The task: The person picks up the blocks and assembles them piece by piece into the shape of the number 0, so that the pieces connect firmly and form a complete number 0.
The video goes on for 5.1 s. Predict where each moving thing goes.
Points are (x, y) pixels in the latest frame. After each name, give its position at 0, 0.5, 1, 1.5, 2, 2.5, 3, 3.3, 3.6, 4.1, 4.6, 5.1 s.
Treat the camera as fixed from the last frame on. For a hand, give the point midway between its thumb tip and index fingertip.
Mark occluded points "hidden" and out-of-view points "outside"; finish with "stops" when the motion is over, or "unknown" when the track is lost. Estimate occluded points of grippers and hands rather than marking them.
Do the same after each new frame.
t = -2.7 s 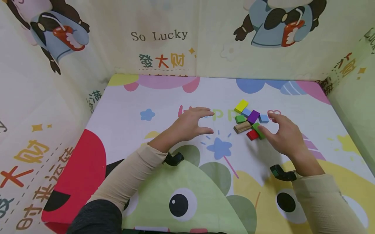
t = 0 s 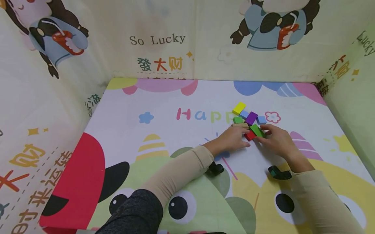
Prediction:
small red block: (250, 136) (249, 135) (248, 135) (246, 135) (245, 134) (244, 133) (243, 133) (242, 134) (241, 134) (239, 136) (237, 136) (236, 137)
long green block: (257, 131) (256, 131) (255, 132) (253, 134) (254, 133) (255, 133) (256, 133) (256, 134) (255, 136) (255, 138) (254, 140) (252, 143)
left hand: (252, 139) (251, 138) (250, 138) (249, 138) (246, 134) (246, 133) (245, 133) (243, 133) (242, 135) (241, 135) (241, 135) (239, 137)
right hand: (258, 134) (257, 134) (256, 135) (254, 136) (254, 136) (257, 135) (258, 135) (257, 135) (257, 137) (257, 138) (256, 141) (254, 143)

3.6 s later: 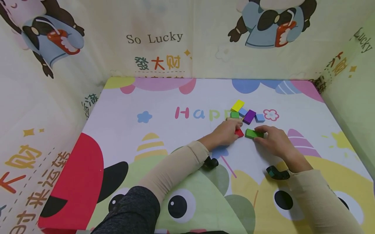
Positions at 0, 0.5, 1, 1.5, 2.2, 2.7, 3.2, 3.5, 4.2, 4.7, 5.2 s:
small red block: (239, 133) (237, 134) (236, 134) (234, 136) (232, 137) (231, 139) (230, 138) stops
long green block: (254, 134) (253, 136) (252, 138) (251, 141) (248, 143) (245, 145) (244, 146) (243, 145) (241, 145) stops
left hand: (241, 133) (240, 133) (239, 134) (237, 135) (235, 137) (233, 139) stops
right hand: (255, 135) (255, 137) (254, 139) (252, 141) (250, 144) (249, 145) (247, 146) unknown

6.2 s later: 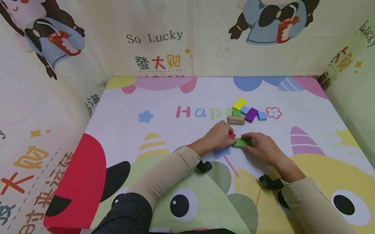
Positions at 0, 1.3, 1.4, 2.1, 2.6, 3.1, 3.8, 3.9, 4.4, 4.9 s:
right hand: (244, 142) (249, 139) (252, 136) (267, 118) (263, 115) (266, 116) (266, 116) (266, 116) (265, 118) (265, 120)

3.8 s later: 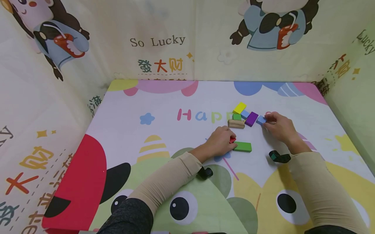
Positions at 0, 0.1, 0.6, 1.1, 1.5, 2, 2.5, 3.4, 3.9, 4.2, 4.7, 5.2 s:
small light blue block: (261, 120) (261, 120) (261, 121) (260, 124) (259, 125) (257, 126) (256, 129) (254, 133) (253, 136) (253, 137) stops
right hand: (266, 120) (266, 120) (265, 122) (264, 124) (263, 125) (262, 127) (260, 129) (258, 134) (258, 137) (257, 138) (257, 140) (256, 142)

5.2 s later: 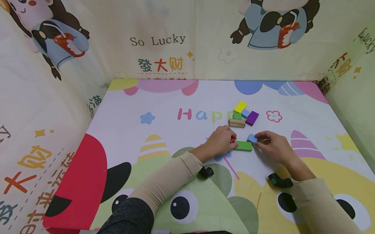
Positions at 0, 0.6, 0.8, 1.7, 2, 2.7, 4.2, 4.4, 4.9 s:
right hand: (257, 141) (257, 141) (257, 141) (256, 141) (256, 141) (256, 141) (258, 123) (258, 121) (257, 118)

